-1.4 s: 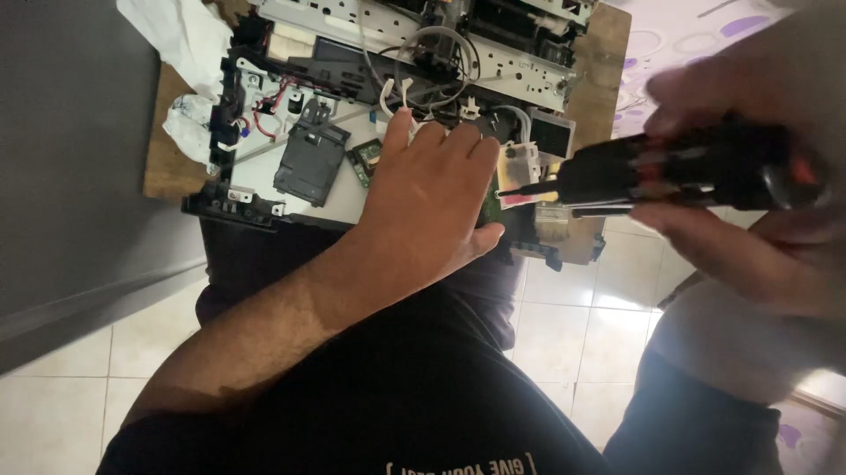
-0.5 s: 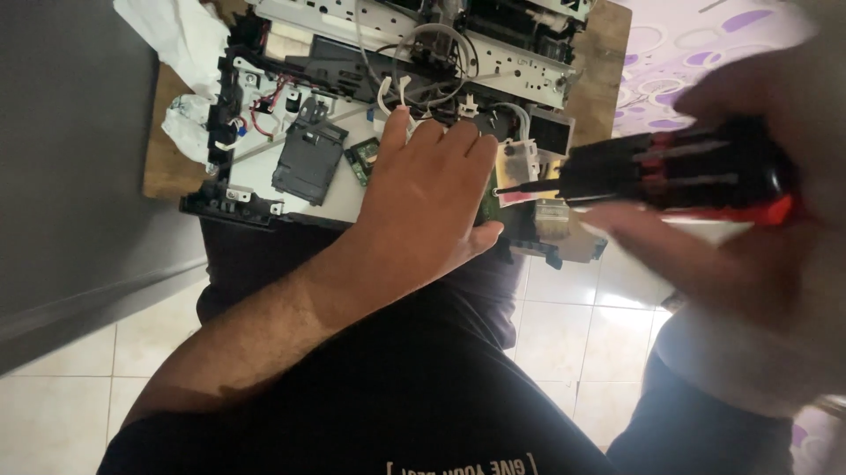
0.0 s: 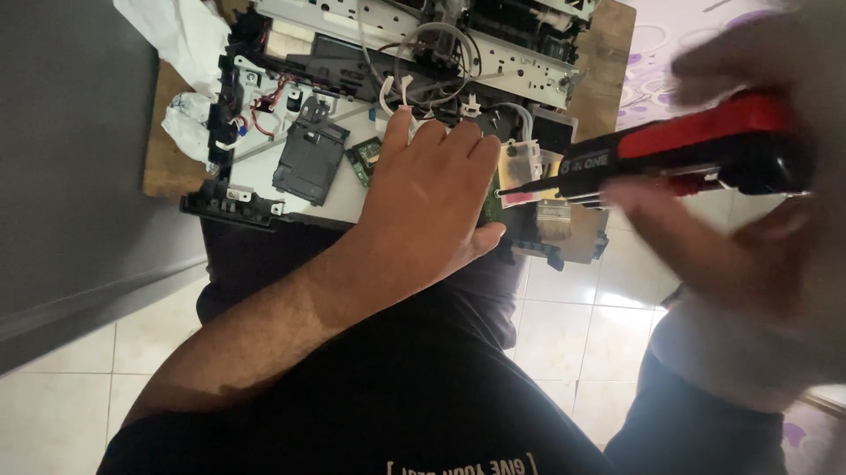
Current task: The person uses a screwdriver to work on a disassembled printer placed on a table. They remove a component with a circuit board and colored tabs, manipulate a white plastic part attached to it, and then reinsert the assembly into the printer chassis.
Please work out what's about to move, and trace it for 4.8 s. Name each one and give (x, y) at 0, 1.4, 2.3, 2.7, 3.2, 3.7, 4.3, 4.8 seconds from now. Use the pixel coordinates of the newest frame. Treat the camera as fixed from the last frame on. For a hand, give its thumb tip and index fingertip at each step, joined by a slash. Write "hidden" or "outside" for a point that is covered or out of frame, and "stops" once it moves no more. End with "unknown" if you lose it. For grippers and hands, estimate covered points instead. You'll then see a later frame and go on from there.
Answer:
black and red multi-bit screwdriver: (681, 152) (665, 160) (665, 184) (662, 177) (669, 181) (669, 175) (669, 161) (724, 184)
right hand: (619, 192)/(696, 69) (616, 223)/(660, 111) (610, 225)/(668, 118) (586, 185)/(706, 96) (594, 234)/(694, 122) (620, 227)/(690, 73) (589, 195)/(705, 87) (767, 211)/(749, 179)

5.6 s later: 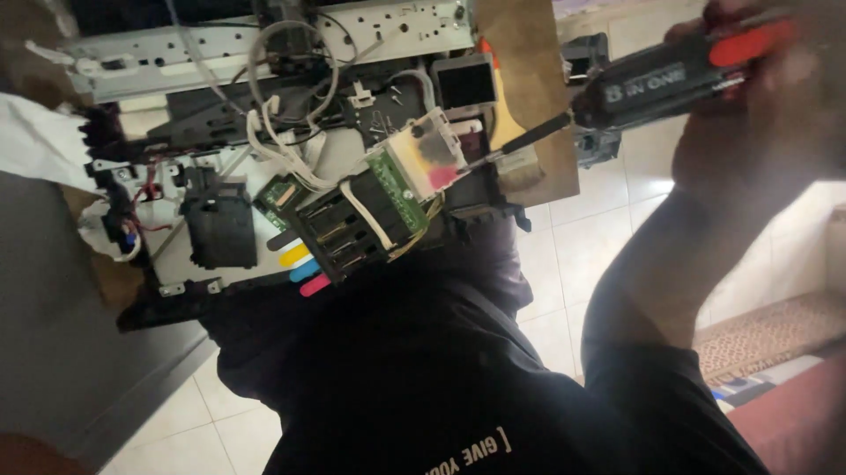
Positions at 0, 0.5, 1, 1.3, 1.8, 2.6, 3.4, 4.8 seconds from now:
black and red multi-bit screwdriver: (674, 77) (678, 71) (686, 69) (683, 143) (364, 310) (44, 74) (9, 103) (22, 92)
right hand: (799, 58)/(743, 13) (779, 58)/(743, 18) (795, 53)/(736, 12) (792, 160)/(756, 104) (355, 383)/(405, 206) (673, 255)/(657, 157) (725, 188)/(688, 91) (533, 188)/(583, 94)

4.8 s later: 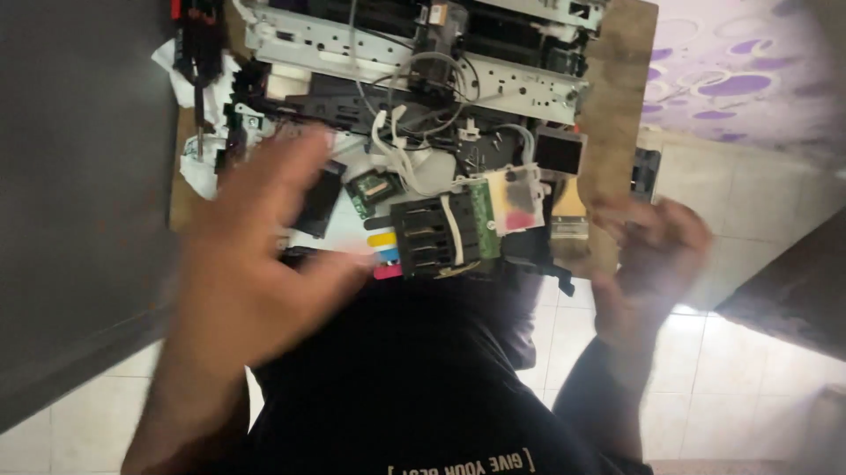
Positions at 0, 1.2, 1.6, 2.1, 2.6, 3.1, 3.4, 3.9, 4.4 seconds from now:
black ink assembly with colored tabs and circuit board: (439, 231) (430, 145) (420, 141) (413, 139) (413, 133) (413, 131) (419, 135) (424, 127) (414, 116)
translucent white ink-stained plastic cap: (516, 201) (530, 160) (519, 165) (512, 172) (513, 173) (508, 175) (514, 175) (515, 177) (519, 142)
left hand: (369, 253)/(329, 132) (414, 134)/(383, 68) (393, 144)/(372, 74) (382, 135)/(361, 64) (385, 130)/(362, 49) (380, 122)/(363, 43) (394, 132)/(369, 51) (401, 115)/(374, 30) (372, 103)/(359, 37)
right hand: (594, 264)/(661, 204) (525, 197)/(574, 134) (514, 180)/(542, 126) (495, 198)/(521, 127) (478, 201)/(521, 131) (470, 206)/(517, 139) (480, 204)/(528, 120) (475, 203)/(528, 117) (512, 196)/(535, 125)

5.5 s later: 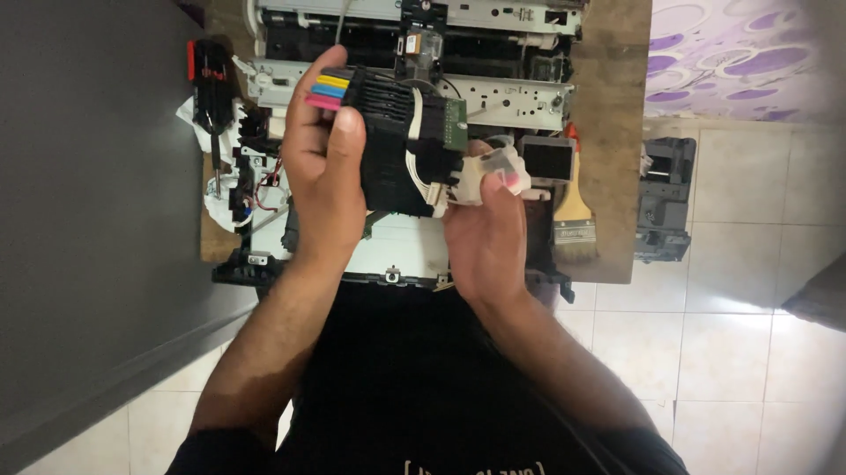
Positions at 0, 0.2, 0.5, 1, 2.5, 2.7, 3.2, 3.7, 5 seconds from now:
black ink assembly with colored tabs and circuit board: (394, 136) (396, 141) (397, 141) (399, 138) (423, 140) (426, 142) (434, 144) (437, 144) (455, 141)
translucent white ink-stained plastic cap: (493, 174) (495, 181) (497, 186) (495, 184) (481, 196) (481, 195) (487, 196) stops
left hand: (348, 114)/(341, 55) (352, 125)/(343, 64) (354, 126)/(343, 63) (358, 123)/(345, 56) (410, 104)/(405, 65) (414, 110)/(408, 58) (461, 132)/(459, 65) (459, 114)/(446, 97) (509, 144)/(500, 91)
right hand: (490, 179)/(467, 149) (489, 187)/(472, 154) (460, 203)/(475, 176) (456, 200)/(473, 160) (451, 216)/(455, 192) (447, 214)/(452, 191) (446, 216)/(470, 145) (439, 225)/(446, 154) (433, 220)/(438, 178)

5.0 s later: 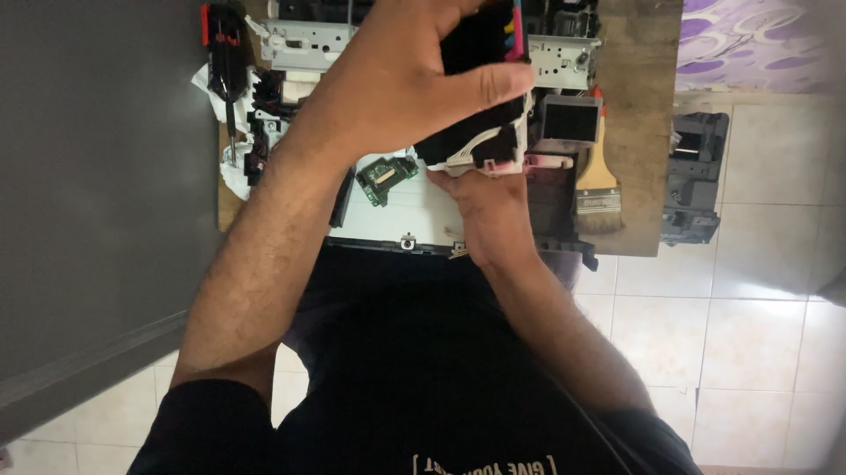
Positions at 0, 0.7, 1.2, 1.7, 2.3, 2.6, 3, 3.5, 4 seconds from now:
black ink assembly with colored tabs and circuit board: (473, 86) (465, 82) (463, 63) (449, 63) (438, 61) (435, 62) (437, 63) (437, 69) (443, 67)
translucent white ink-stained plastic cap: (509, 156) (502, 141) (514, 121) (507, 111) (506, 75) (507, 72) (508, 72) (509, 79) (519, 72)
left hand: (534, 73)/(523, 21) (518, 11)/outside outside (466, 162)/(392, 30) (470, 123)/(391, 22) (472, 128)/(399, 34) (474, 129)/(406, 42) (473, 136)/(411, 46) (472, 134)/(415, 55)
right hand: (449, 179)/(455, 134) (478, 197)/(488, 190) (529, 134)/(482, 117) (520, 129)/(476, 110) (547, 167)/(510, 128) (494, 204)/(527, 122) (485, 199)/(525, 109) (496, 208)/(525, 128) (522, 194)/(548, 146)

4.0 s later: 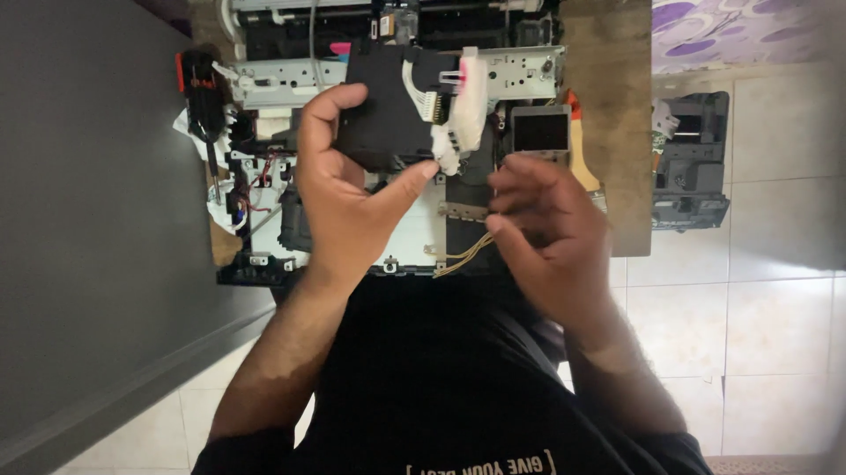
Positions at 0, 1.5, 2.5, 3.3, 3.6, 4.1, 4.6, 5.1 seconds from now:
black ink assembly with colored tabs and circuit board: (394, 103) (392, 141) (394, 151) stops
translucent white ink-stained plastic cap: (469, 100) (462, 134) stops
small clear connector with yellowish tubes: (465, 212) (526, 148) (498, 169) (484, 179) (472, 174) (460, 171) (457, 170) (459, 178)
left hand: (432, 163)/(364, 94) (420, 197)/(367, 158) (427, 206)/(371, 166) (423, 204)/(367, 164) (422, 204)/(367, 164) (423, 204)/(368, 162) (425, 203)/(369, 165) (433, 211)/(372, 174)
right hand: (489, 216)/(510, 167) (506, 181)/(533, 171) (500, 170)/(502, 182) (480, 184)/(489, 175) (471, 180)/(480, 172) (459, 185)/(468, 172) (463, 181)/(467, 172) (459, 194)/(457, 178)

